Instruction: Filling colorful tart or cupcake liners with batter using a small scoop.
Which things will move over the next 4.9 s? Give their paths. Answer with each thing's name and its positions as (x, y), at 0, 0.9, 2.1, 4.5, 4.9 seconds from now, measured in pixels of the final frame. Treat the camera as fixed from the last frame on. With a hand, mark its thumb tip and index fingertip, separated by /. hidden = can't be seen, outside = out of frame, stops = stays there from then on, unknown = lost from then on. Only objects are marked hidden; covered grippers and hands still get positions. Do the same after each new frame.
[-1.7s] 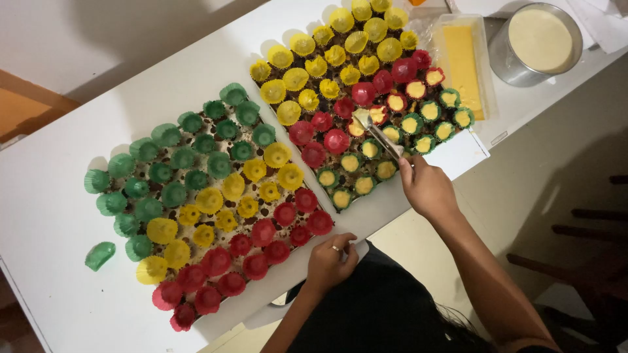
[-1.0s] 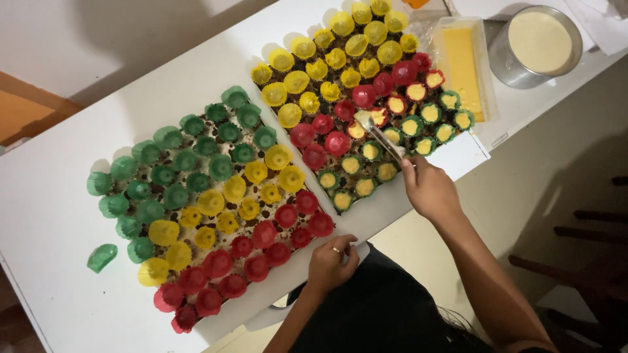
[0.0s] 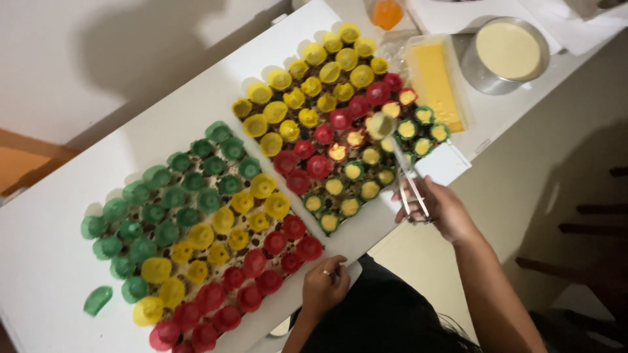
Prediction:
small metal scoop: (401, 165) (453, 125) (459, 143) (469, 146) (474, 145)
left hand: (343, 267)/(343, 259) (330, 272)/(330, 262) (310, 273)/(308, 258) unknown
right hand: (429, 175)/(401, 185) (457, 114)/(456, 132) (479, 144)/(461, 149) (486, 151)/(469, 158) (491, 152)/(472, 156)

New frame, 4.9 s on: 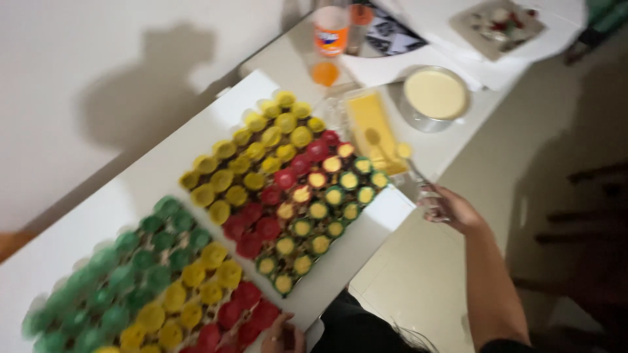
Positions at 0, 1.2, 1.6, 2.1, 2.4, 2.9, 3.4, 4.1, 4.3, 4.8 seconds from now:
small metal scoop: (422, 181) (295, 230) (296, 229) (298, 230) (299, 228) (306, 228) (309, 232) (317, 223) stops
left hand: (296, 332)/(289, 320) (304, 330)/(297, 315) (305, 331)/(298, 315) (304, 331)/(298, 317) (303, 331)/(298, 317) (302, 331)/(297, 317) (296, 326)/(291, 315) (267, 241)/(252, 234) stops
right hand: (438, 186)/(423, 191) (314, 245)/(323, 241) (313, 242)/(326, 238) (320, 237)/(328, 236) (320, 236)/(329, 234) (326, 227)/(335, 255) (329, 230)/(322, 257) (334, 233)/(325, 238) stops

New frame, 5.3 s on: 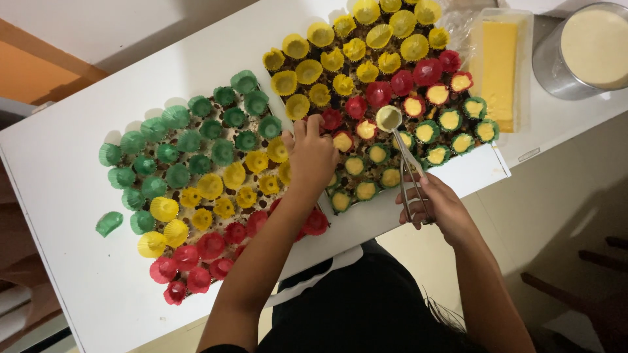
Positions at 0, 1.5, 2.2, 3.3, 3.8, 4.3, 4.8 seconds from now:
small metal scoop: (406, 160) (402, 159) (401, 160) (394, 163) stops
left hand: (333, 151)/(326, 147) (309, 157)/(309, 156) (304, 160)/(309, 162) (311, 156)/(308, 151) (310, 153)/(314, 143) (309, 155)/(315, 135) (308, 156)/(320, 130)

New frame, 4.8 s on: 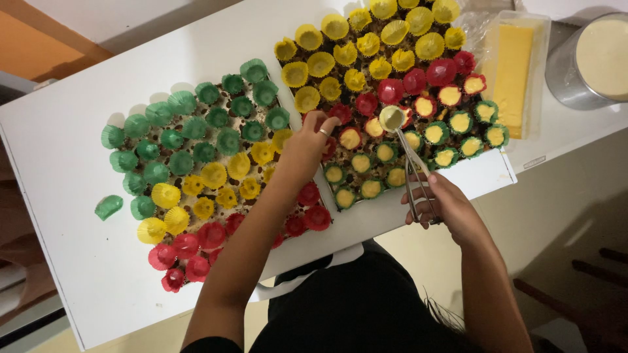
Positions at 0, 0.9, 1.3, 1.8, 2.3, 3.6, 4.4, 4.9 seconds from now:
small metal scoop: (410, 160) (408, 159) (408, 158) (410, 157) (410, 156) outside (570, 115) (516, 132)
left hand: (321, 146)/(335, 119) (328, 142)/(324, 112) (322, 144)/(328, 123) (326, 154)/(352, 130) (323, 144)/(342, 117) (403, 252)/(408, 238) (461, 220)/(478, 215) (470, 212)/(483, 207)
right hand: (433, 172)/(411, 179) (430, 172)/(407, 179) (431, 172)/(407, 177) (434, 171)/(411, 178) (434, 170)/(411, 177) outside/(610, 136) (589, 123)/(566, 126) (532, 134)/(522, 138)

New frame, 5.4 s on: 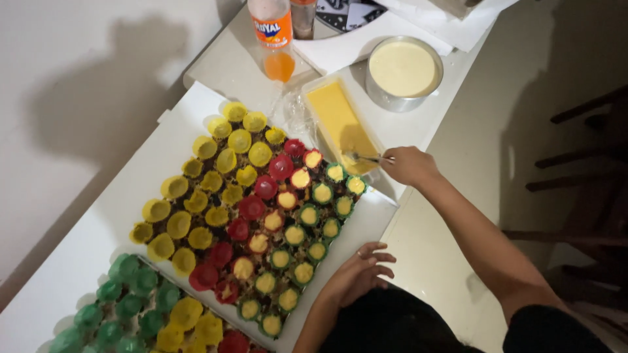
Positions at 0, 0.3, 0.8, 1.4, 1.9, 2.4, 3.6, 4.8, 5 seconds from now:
small metal scoop: (373, 159) (379, 171) (387, 177) (388, 178) (390, 180) (388, 173) (394, 159) (255, 280) (255, 281)
left hand: (374, 259)/(385, 247) (372, 257)/(382, 247) (373, 259)/(384, 248) (372, 255)/(382, 244) (366, 254)/(377, 244) (327, 301)/(338, 284) (303, 348)/(309, 319) outside outside
right hand: (382, 159)/(385, 159) (394, 165)/(388, 171) (404, 179)/(393, 184) (406, 182)/(397, 184) (405, 179)/(394, 188) (405, 173)/(390, 186) (411, 165)/(395, 176) (278, 300)/(286, 287) (278, 301)/(286, 288)

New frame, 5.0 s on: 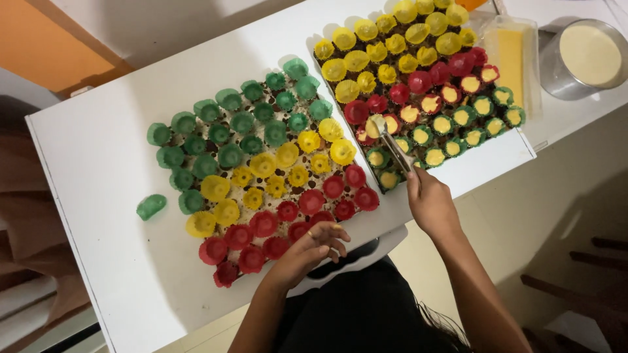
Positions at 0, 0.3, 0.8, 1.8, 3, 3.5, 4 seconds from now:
small metal scoop: (394, 149) (394, 150) (397, 147) (395, 150) (402, 159) (406, 159) (441, 159)
left hand: (326, 247)/(339, 228) (325, 246)/(338, 228) (323, 245)/(336, 226) (334, 145)/(338, 133) (342, 114)/(348, 99) (348, 108)/(356, 91) (375, 140)/(374, 127)
right hand: (409, 173)/(411, 171) (409, 174)/(411, 171) (414, 172)/(411, 182) (410, 173)/(409, 172) (417, 177)/(405, 192) (424, 173)/(405, 186) (459, 175)/(428, 175)

